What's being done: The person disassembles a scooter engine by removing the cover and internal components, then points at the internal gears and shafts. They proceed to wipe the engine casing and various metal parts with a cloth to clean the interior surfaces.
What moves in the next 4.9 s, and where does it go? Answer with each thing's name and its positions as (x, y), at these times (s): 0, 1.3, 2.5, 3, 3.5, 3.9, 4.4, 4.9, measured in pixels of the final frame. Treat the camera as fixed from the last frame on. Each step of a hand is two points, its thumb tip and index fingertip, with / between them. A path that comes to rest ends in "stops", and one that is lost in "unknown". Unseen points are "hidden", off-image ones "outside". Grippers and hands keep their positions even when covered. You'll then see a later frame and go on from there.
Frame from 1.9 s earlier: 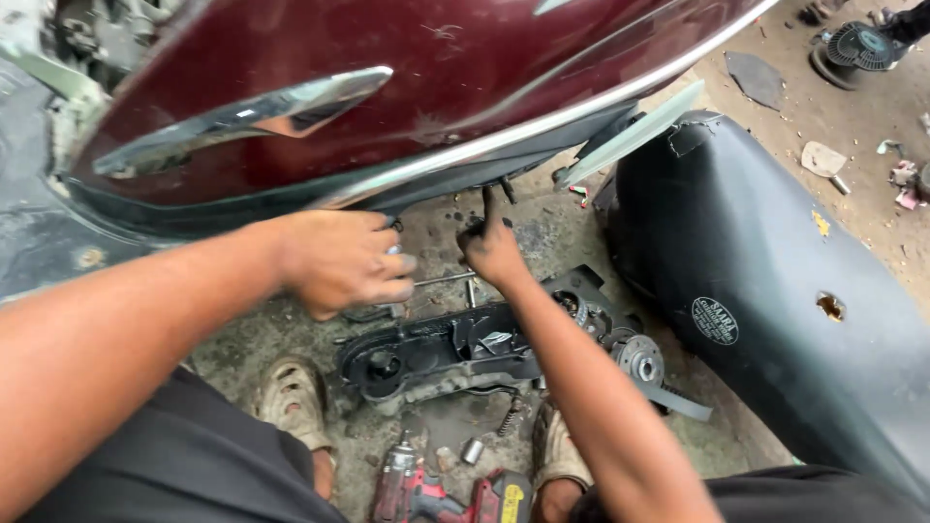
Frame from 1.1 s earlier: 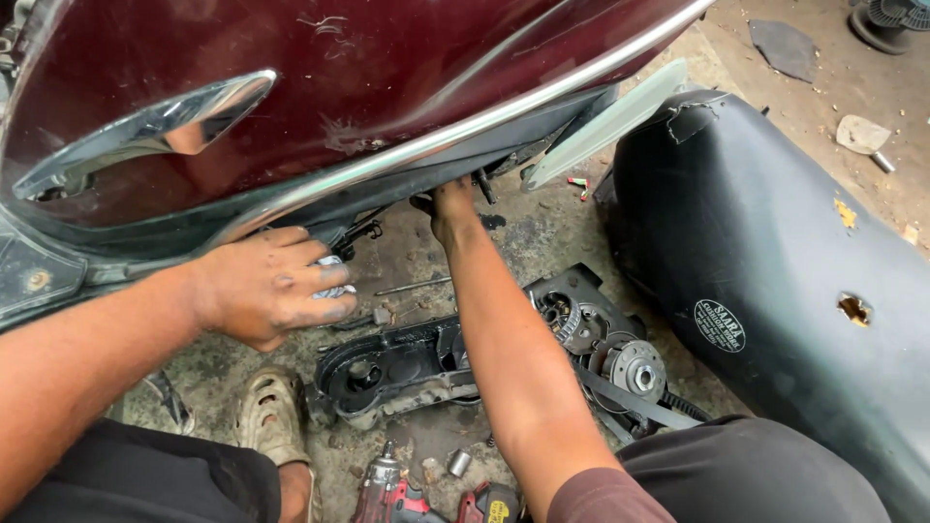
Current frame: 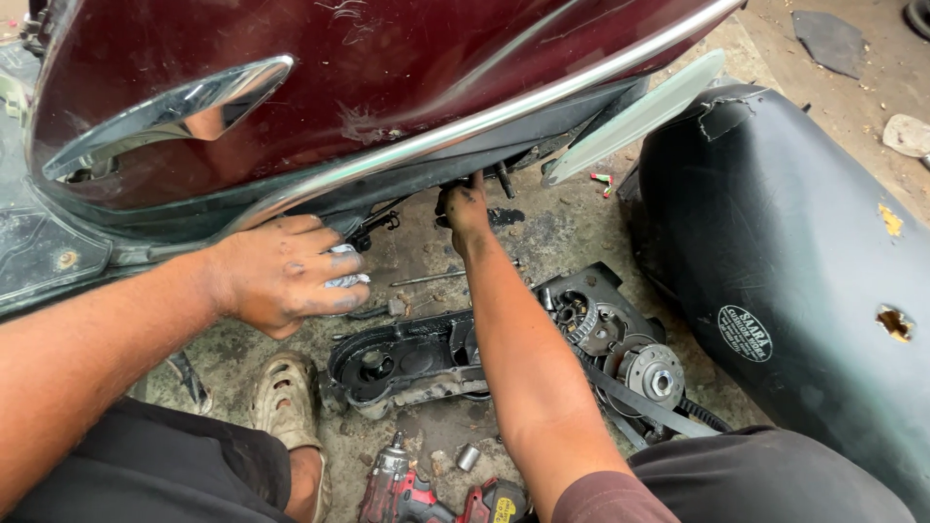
left hand: (293, 312)/(368, 295) (288, 313)/(365, 289) (302, 299)/(370, 276) (309, 295)/(369, 277) (307, 296)/(363, 276) (287, 302)/(354, 279) stops
right hand: (452, 199)/(472, 160) (461, 164)/(457, 152) (457, 140)/(460, 144) (447, 126)/(437, 137) (442, 117)/(421, 135) (428, 112)/(417, 124) (429, 118)/(416, 132) (434, 123)/(423, 134)

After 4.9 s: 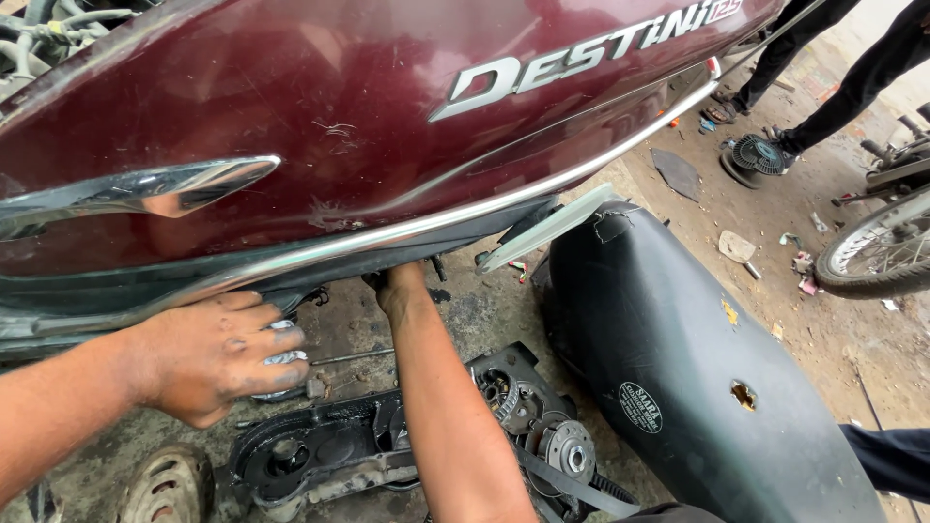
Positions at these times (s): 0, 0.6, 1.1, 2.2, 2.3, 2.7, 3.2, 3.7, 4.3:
left hand: (230, 388)/(306, 366) (231, 391)/(303, 370) (234, 392)/(307, 370) (226, 405)/(303, 374) (226, 405)/(311, 375) (215, 408)/(317, 374) (219, 400)/(308, 372) stops
right hand: (392, 220)/(377, 226) (387, 216)/(371, 224) (388, 219)/(371, 226) (402, 226)/(389, 231) (405, 233)/(393, 237) (403, 238)/(403, 237) (404, 248)/(407, 245) (390, 242)/(389, 245) (379, 271)/(398, 264)

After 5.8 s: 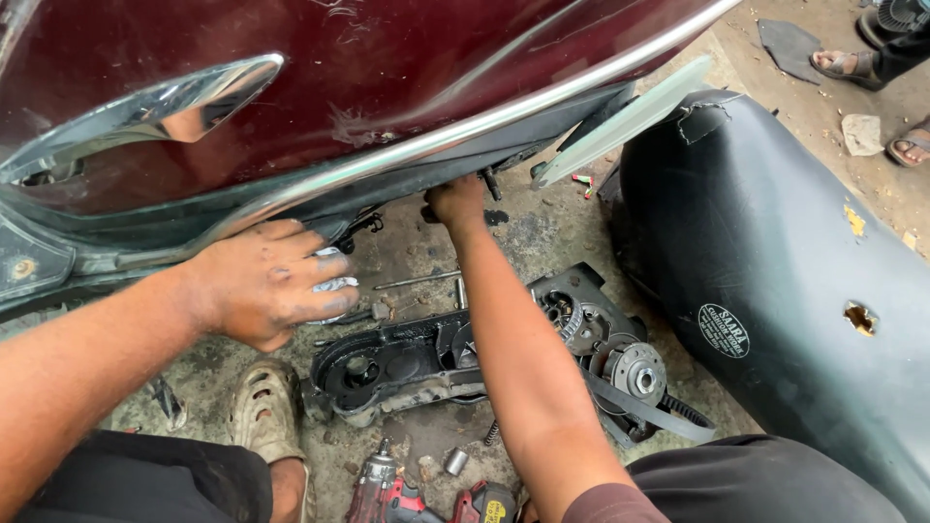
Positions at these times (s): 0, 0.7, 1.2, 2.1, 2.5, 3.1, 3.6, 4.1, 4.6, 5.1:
crumpled grey-white cleaning rag: (333, 279) (330, 277) (329, 276) (368, 248) (364, 250) (372, 239) (384, 234) (384, 234) (391, 241) (390, 245)
left hand: (281, 327)/(354, 297) (272, 326)/(354, 295) (279, 321)/(348, 291) (355, 282)/(392, 259) (360, 280)/(385, 263) (369, 259)/(391, 252) (379, 266)/(405, 250) (385, 255)/(402, 248) (393, 272)/(404, 254) (393, 268)/(402, 255)
right hand: (430, 179)/(439, 162) (436, 192)/(450, 180) (445, 194)/(463, 162) (372, 222)/(387, 180) (362, 212)/(365, 146) (351, 189)/(344, 137) (361, 183)/(360, 133) (363, 183)/(364, 132) (350, 187)/(354, 141) (343, 199)/(330, 165)

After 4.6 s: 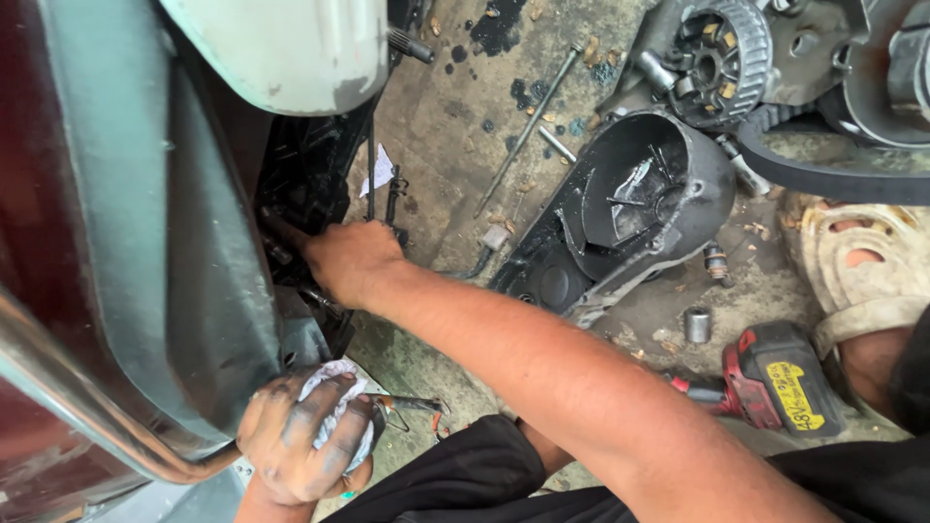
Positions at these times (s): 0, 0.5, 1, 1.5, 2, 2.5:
left hand: (372, 424)/(365, 394) (370, 415)/(365, 394) (359, 411)/(358, 397) (370, 427)/(355, 396) (364, 440)/(350, 397) (372, 446)/(352, 399)
right hand: (322, 271)/(278, 227) (329, 287)/(293, 266) (369, 250)/(327, 228) (400, 257)/(362, 253) (412, 246)/(383, 234) (425, 238)/(394, 224)

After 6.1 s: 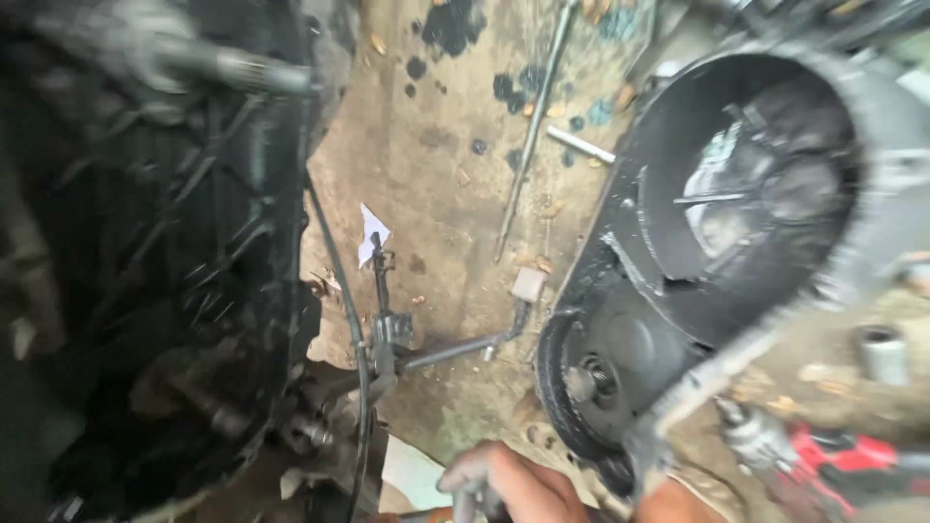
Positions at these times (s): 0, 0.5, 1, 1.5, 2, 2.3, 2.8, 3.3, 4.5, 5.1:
right hand: (470, 507)/(455, 485) outside unknown

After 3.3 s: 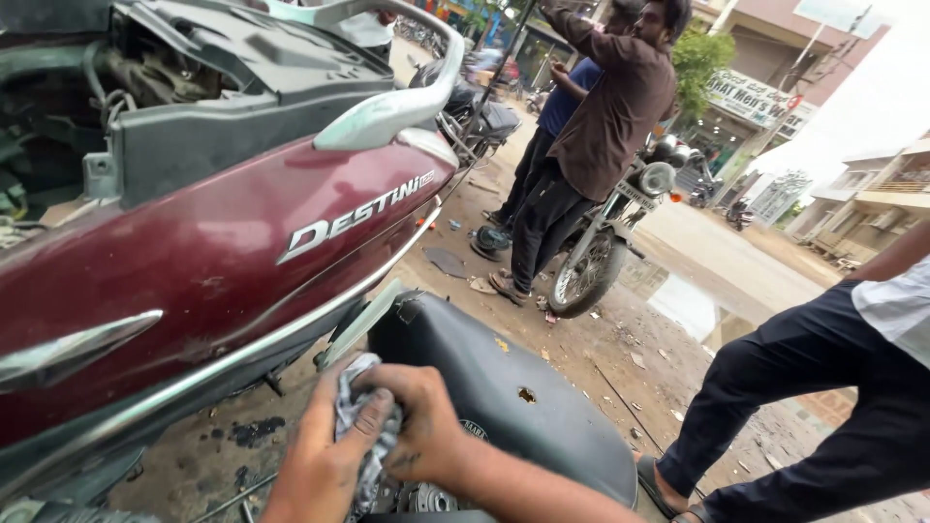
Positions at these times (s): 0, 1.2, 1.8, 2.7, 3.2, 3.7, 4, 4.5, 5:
crumpled grey-white cleaning rag: (366, 414) (464, 400) (455, 400) (445, 406) (444, 401) (454, 415) (466, 424) (478, 454) outside
left hand: (374, 391)/(365, 354) (275, 413)/(227, 433) (266, 434)/(202, 422) (232, 365)/(209, 351) (207, 401)/(186, 392) (216, 431)/(182, 414) (191, 440)/(166, 426) (175, 461)/(142, 426) (172, 469)/(152, 419)
right hand: (351, 451)/(360, 401) (485, 414)/(473, 389) (477, 414)/(463, 387) (468, 412)/(453, 382) (464, 416)/(450, 386) (477, 420)/(464, 391) (486, 431)/(471, 401) (497, 451)/(473, 430) (476, 511)/(444, 508)

